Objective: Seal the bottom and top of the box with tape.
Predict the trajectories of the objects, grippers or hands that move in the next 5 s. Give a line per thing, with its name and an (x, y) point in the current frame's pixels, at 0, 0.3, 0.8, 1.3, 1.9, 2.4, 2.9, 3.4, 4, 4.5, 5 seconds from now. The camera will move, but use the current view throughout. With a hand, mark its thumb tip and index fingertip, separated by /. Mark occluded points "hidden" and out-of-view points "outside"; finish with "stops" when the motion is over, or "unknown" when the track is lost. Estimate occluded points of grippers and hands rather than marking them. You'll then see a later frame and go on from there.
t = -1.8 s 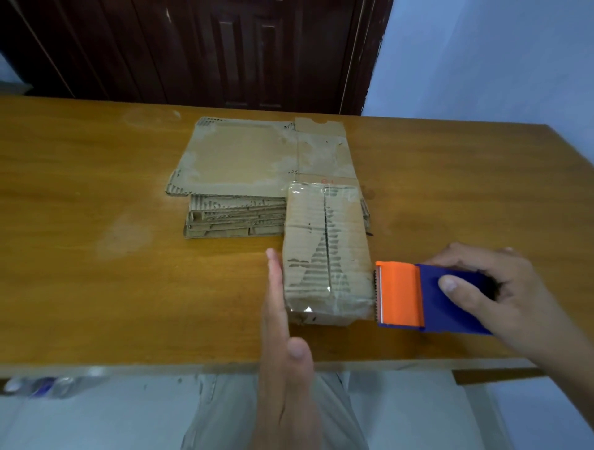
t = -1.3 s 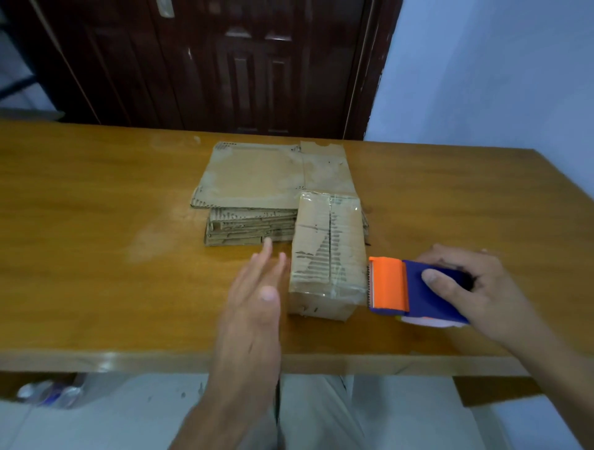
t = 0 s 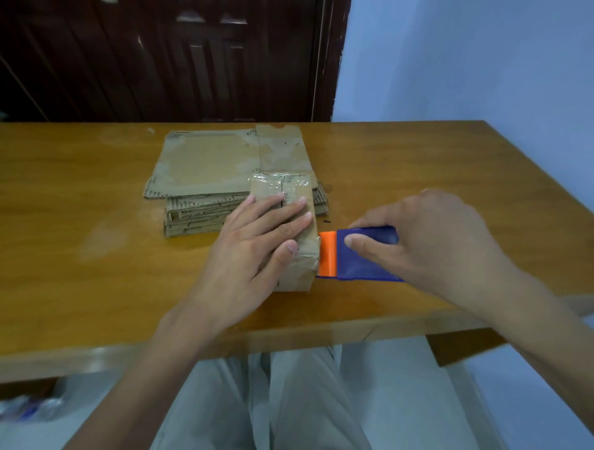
small taped cardboard box: (286, 232) (290, 234) (294, 232) (295, 235) (295, 241) (294, 240) (295, 241) (294, 240) (293, 235) (293, 237) (229, 245)
orange and blue tape dispenser: (364, 254) (368, 215) (378, 221) stops
left hand: (293, 232)/(308, 211) (295, 231)/(312, 208) (272, 229)/(292, 197) (253, 234)/(277, 218) (259, 273)/(268, 232) (267, 265)/(267, 233) (262, 257)/(269, 230) (277, 259)/(269, 227) (288, 258)/(267, 224) (276, 250)/(270, 229) (202, 270)/(197, 231)
right hand: (340, 232)/(346, 228) (347, 220)/(357, 213) (324, 258)/(335, 211) (352, 255)/(336, 226) (338, 276)/(327, 229) (330, 264)/(327, 231) (336, 266)/(326, 231) (325, 256)/(325, 230) (307, 261)/(323, 227) (323, 247)/(325, 229) (272, 249)/(272, 222)

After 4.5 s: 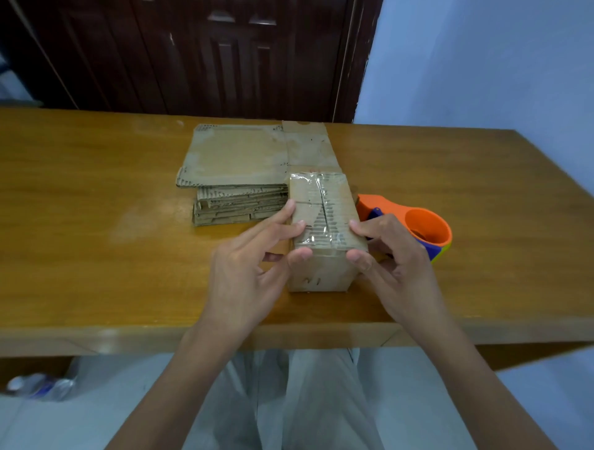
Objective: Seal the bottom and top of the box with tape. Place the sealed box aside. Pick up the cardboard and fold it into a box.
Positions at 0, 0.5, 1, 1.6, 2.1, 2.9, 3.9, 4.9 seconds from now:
small taped cardboard box: (324, 232) (271, 232) (61, 111) (89, 148) (86, 138) stops
larger cardboard box with red marking: (258, 153) (258, 153) (258, 153) (258, 153) (245, 153) (257, 135) (255, 184) (281, 225)
left hand: (307, 244)/(301, 223) (239, 256)/(236, 218) outside/(1, 76) (46, 143)/(51, 130) (160, 159)/(156, 120) (223, 127)/(171, 64) (147, 35)/(172, 34) (195, 100)/(198, 89)
right hand: (353, 245)/(355, 227) (308, 241)/(307, 214) (54, 85)/(59, 66) (83, 142)/(85, 121) (236, 177)/(241, 142) (289, 94)/(297, 102) (369, 120)/(344, 160) (352, 150)/(367, 197)

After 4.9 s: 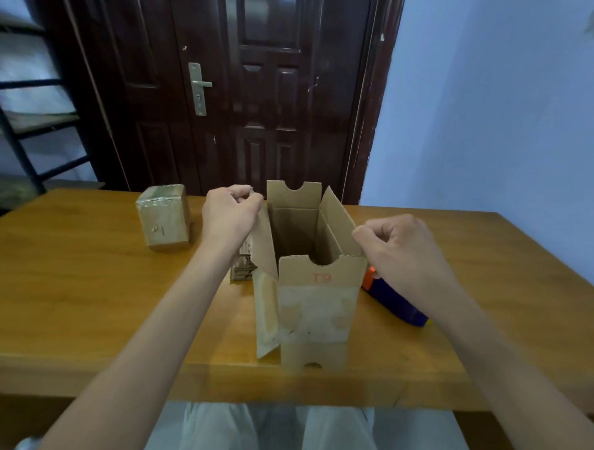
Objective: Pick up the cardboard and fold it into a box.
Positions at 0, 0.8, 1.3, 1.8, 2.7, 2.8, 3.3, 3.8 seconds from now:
larger cardboard box with red marking: (308, 278) (294, 279) (301, 282) (303, 297) (298, 292) (300, 294) (317, 311) (311, 294)
left hand: (256, 196)/(256, 188) (256, 190)/(258, 182) (260, 192)/(258, 180) (275, 200)/(273, 179) (296, 245)/(272, 218) (297, 248)/(275, 226) (345, 265)/(342, 240) (314, 308)/(287, 264)
right hand: (357, 229)/(367, 258) (293, 277)/(281, 178) (301, 259)/(284, 181) (305, 287)/(286, 231) (297, 250)/(328, 223) (300, 252)/(330, 226) (344, 255)/(340, 227) (318, 248)/(322, 241)

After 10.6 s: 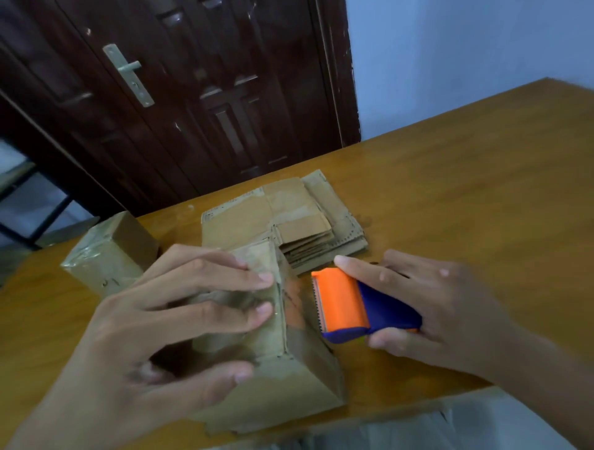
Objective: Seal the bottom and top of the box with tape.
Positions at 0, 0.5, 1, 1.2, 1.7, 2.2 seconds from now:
orange and blue tape dispenser: (371, 304) (337, 310) (339, 308) (343, 295) (346, 269) (280, 216)
larger cardboard box with red marking: hidden hidden (239, 369) (234, 374) (202, 392) (249, 350)
right hand: (362, 324)/(341, 247) (329, 328)/(302, 255) (333, 318)/(304, 252) (333, 306)/(309, 239) (321, 283)/(282, 195) (231, 232)/(218, 168)

